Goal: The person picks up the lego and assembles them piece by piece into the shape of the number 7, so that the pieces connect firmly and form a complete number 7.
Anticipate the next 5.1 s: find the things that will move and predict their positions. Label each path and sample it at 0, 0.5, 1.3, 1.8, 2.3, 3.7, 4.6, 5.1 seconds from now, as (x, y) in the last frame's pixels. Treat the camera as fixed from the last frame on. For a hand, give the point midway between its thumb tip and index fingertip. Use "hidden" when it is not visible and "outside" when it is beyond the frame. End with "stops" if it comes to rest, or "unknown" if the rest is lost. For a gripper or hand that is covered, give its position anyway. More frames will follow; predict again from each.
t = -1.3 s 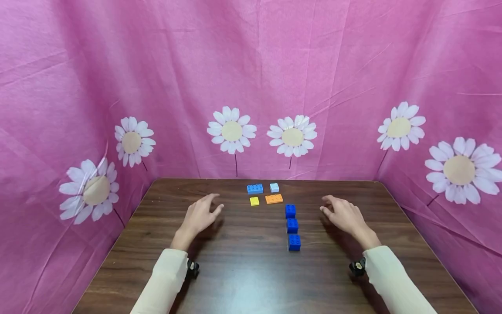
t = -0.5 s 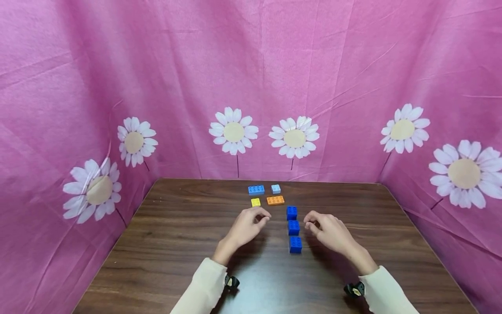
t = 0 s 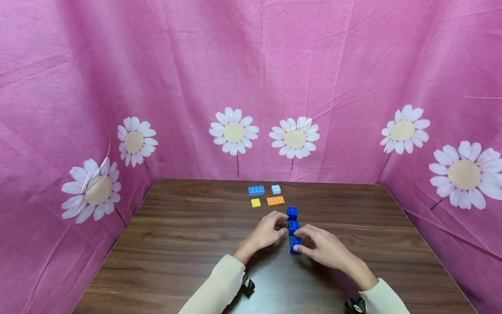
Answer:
dark blue square brick: (295, 245) (295, 247) (295, 246) (294, 245) (291, 232) (276, 217) (274, 222) (274, 224)
dark blue square brick: (293, 228) (293, 228) (277, 231) (276, 231) (275, 231) (274, 232) stops
left hand: (293, 226) (302, 230) (285, 236) (283, 236) stops
right hand: (300, 245) (298, 250) (299, 250) (297, 248) (293, 234) (278, 219) (277, 226) (278, 227)

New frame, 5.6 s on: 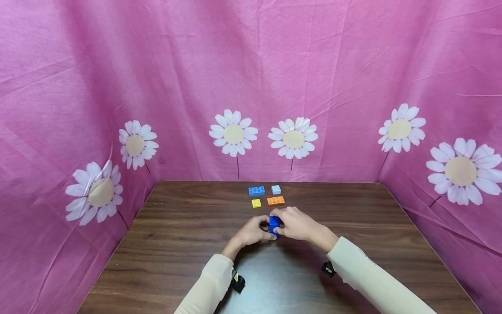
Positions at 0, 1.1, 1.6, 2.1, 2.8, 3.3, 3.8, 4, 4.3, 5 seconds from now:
left hand: (281, 235) (281, 234) (281, 234) (281, 234) (281, 233) (281, 223) stops
right hand: (278, 226) (277, 227) (277, 226) (277, 228) (277, 226) (278, 225) (290, 218) (297, 209) (299, 207) (293, 215)

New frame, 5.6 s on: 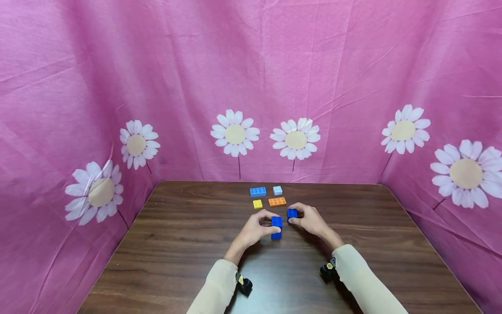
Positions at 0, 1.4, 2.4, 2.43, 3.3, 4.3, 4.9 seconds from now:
dark blue square brick: (293, 215) (287, 208) (279, 209) (279, 209) (278, 213) stops
right hand: (294, 216) (288, 208) (280, 211) (280, 211) (279, 216) stops

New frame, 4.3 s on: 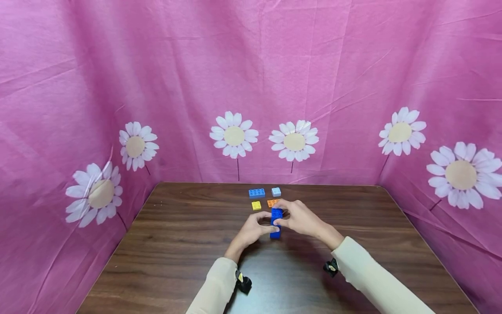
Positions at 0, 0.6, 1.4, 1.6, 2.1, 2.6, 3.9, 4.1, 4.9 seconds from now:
right hand: (278, 217) (278, 217) (277, 217) (278, 217) (278, 218) (280, 217) (283, 204) (285, 208) (284, 208)

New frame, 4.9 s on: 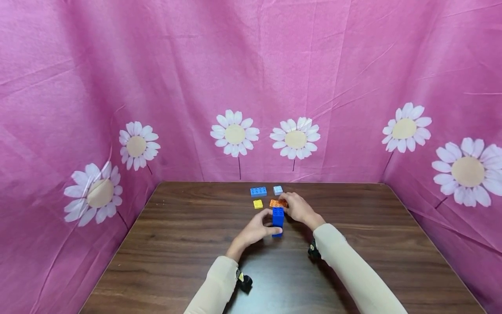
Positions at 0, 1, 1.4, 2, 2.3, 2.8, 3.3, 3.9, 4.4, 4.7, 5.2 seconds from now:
dark blue square brick: (278, 224) (278, 225) (279, 225) (279, 225) (279, 225) (279, 225) (279, 225) (279, 226) (279, 226) (280, 225) (298, 221)
dark blue square brick: (277, 235) (277, 233) (279, 232) (278, 232) (279, 232) (279, 232) (279, 231) (279, 232) (278, 232) (280, 232) (297, 228)
dark blue square brick: (278, 214) (278, 213) (279, 212) (280, 215) (281, 216) (280, 216) (280, 216) (280, 217) (280, 217) (280, 217) (298, 214)
orange rectangular brick: (278, 203) (280, 193) (277, 197) (273, 206) (274, 208) (274, 209) (273, 208) (274, 208) (274, 208) (276, 208) (296, 205)
left hand: (286, 224) (285, 216) (286, 215) (287, 213) (287, 214) (287, 215) (287, 214) (287, 214) (287, 216) (288, 215) (289, 224)
right hand: (286, 207) (288, 196) (285, 199) (280, 208) (281, 210) (281, 211) (281, 211) (281, 212) (282, 212) (285, 215) (304, 211)

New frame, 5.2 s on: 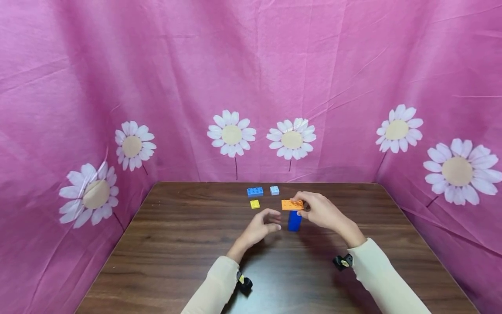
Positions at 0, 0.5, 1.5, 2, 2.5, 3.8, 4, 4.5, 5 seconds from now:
yellow square brick: (254, 204) (254, 204) (254, 204) (253, 204) (255, 209) (258, 214) (260, 213) (261, 214) (255, 213)
left hand: (285, 223) (273, 225) (251, 202) (252, 192) (257, 199) (256, 203) (257, 200) stops
right hand: (301, 210) (306, 208) (263, 219) (258, 209) (259, 212) (261, 219) (261, 219) (263, 220) (258, 213)

